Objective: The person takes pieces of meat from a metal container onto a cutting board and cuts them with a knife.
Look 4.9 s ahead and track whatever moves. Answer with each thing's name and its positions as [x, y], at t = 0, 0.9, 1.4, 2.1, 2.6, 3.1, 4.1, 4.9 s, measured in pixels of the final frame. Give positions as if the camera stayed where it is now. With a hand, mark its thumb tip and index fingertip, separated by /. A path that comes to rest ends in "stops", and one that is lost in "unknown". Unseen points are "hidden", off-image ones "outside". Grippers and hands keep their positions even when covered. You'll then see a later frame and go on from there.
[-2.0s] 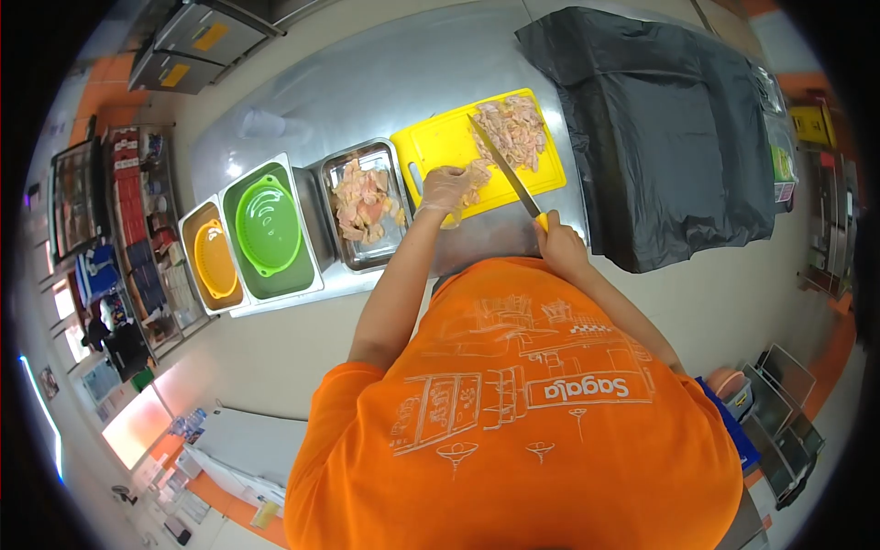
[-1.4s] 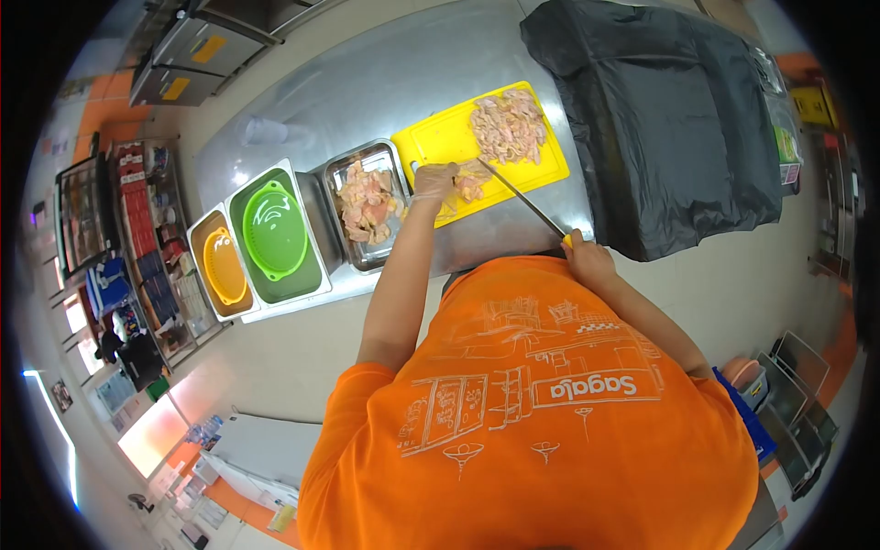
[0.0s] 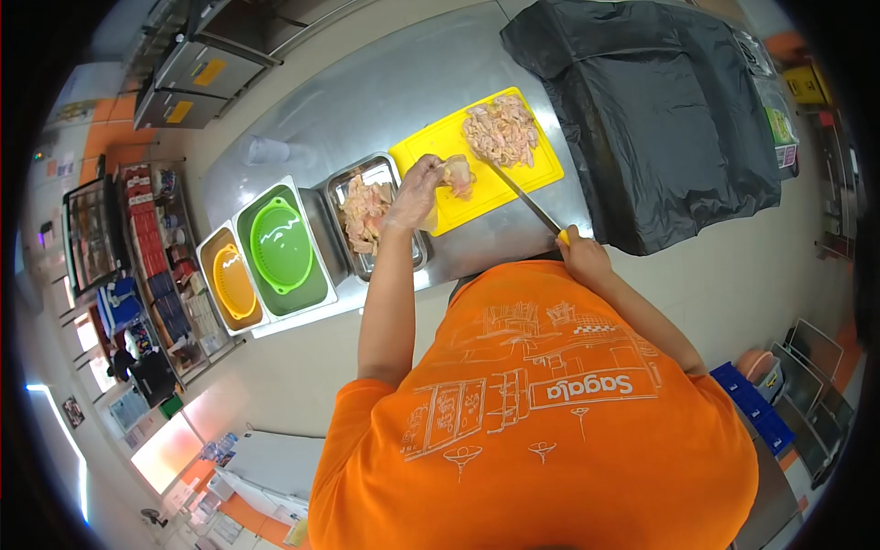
long knife with yellow handle: [528, 201] [510, 185] [506, 185] [526, 205] [506, 200] [494, 198] [459, 171] [572, 198]
left hand: [441, 173]/[440, 173] [463, 177]/[459, 185] [441, 180]/[440, 183] [440, 196]/[427, 194] [447, 173]/[441, 173] [431, 167]/[424, 164] [435, 179]/[430, 176] [456, 151]/[441, 152]
right hand: [560, 241]/[572, 237] [541, 220]/[554, 216] [539, 222]/[553, 219] [557, 249]/[572, 242] [538, 244]/[552, 235] [523, 242]/[539, 237] [492, 210]/[510, 203] [597, 246]/[608, 241]

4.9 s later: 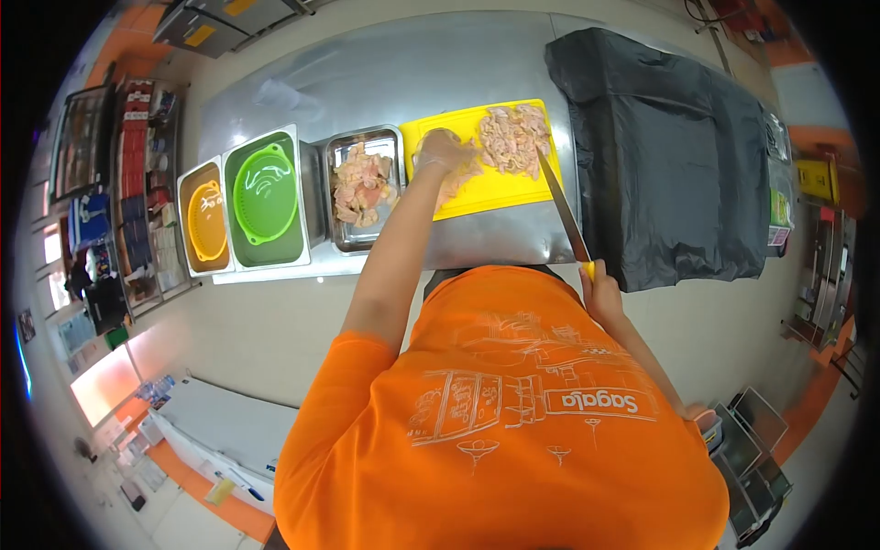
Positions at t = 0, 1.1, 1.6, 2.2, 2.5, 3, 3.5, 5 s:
long knife with yellow handle: [568, 220] [512, 213] [547, 195] [531, 216] [509, 191] [522, 201] [523, 204] [497, 183]
small strip of raw chicken: hidden hidden [497, 181] [494, 185] [492, 188] [480, 189] [491, 185] [487, 183]
left hand: [467, 145]/[452, 142] [484, 184]/[471, 189] [505, 173]/[498, 175] [485, 198]/[475, 190] [477, 201]/[476, 196] [487, 190]/[478, 185] [485, 180]/[484, 181] [483, 183]/[465, 178]
right hand: [580, 271]/[591, 270] [543, 250]/[552, 245] [566, 249]/[577, 247] [551, 253]/[564, 250] [537, 234]/[550, 232] [551, 245]/[562, 243] [550, 248]/[562, 245] [530, 227]/[541, 224]

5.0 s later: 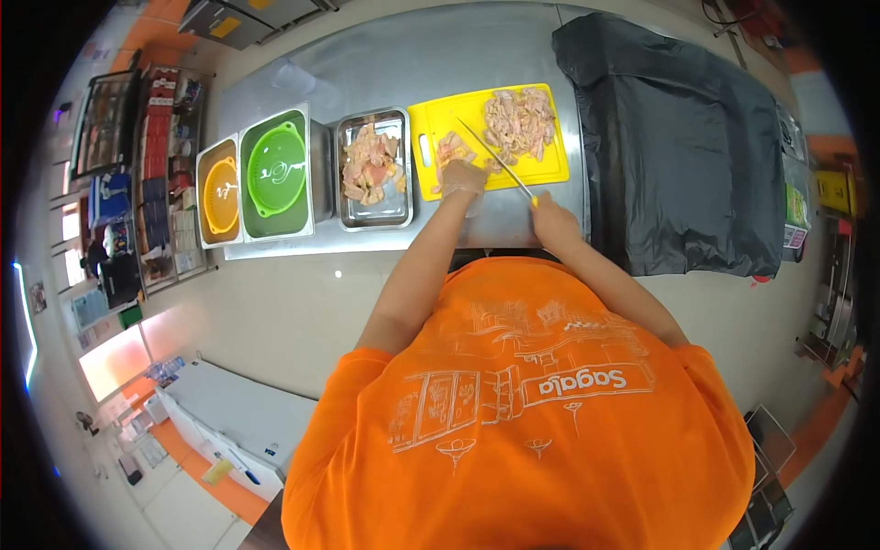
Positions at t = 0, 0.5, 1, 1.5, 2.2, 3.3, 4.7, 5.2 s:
long knife with yellow handle: [500, 162] [497, 142] [536, 189] [530, 206] [522, 203] [492, 151] [488, 143] [493, 155]
left hand: [489, 165]/[472, 161] [489, 172]/[481, 167] [441, 148]/[430, 146] [438, 131]/[432, 131] [429, 115]/[427, 118] [464, 166]/[465, 159] [448, 170]/[442, 166] [459, 183]/[457, 177]
right hand: [533, 207]/[544, 205] [524, 184]/[534, 182] [562, 234]/[575, 231] [561, 251]/[576, 246] [561, 244]/[573, 239] [539, 172]/[551, 164] [534, 154]/[546, 145] [537, 175]/[551, 165]

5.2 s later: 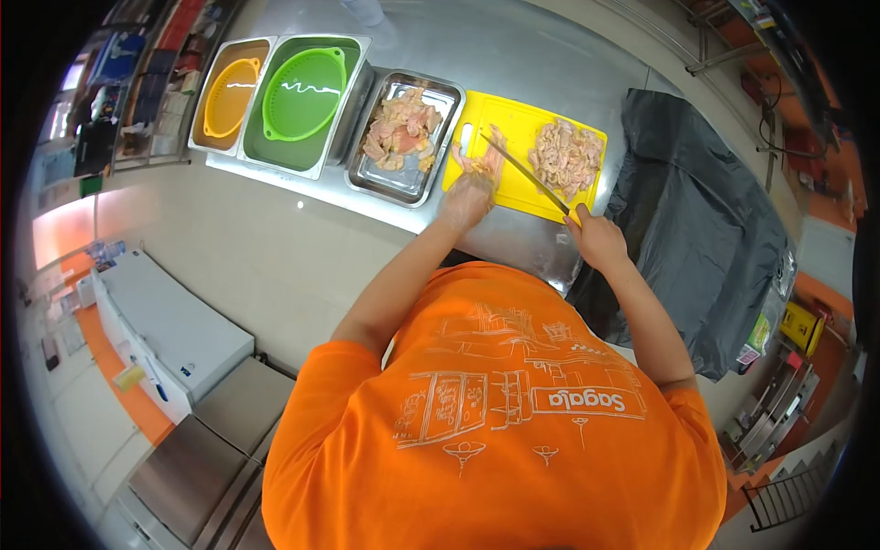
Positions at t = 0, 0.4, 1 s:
long knife with yellow handle: [535, 181] [518, 189] [521, 192]
left hand: [487, 190]/[488, 183] [487, 178]/[471, 178] [485, 183]/[469, 177]
right hand: [569, 221]/[582, 216] [553, 230]/[568, 229] [553, 231]/[568, 228]

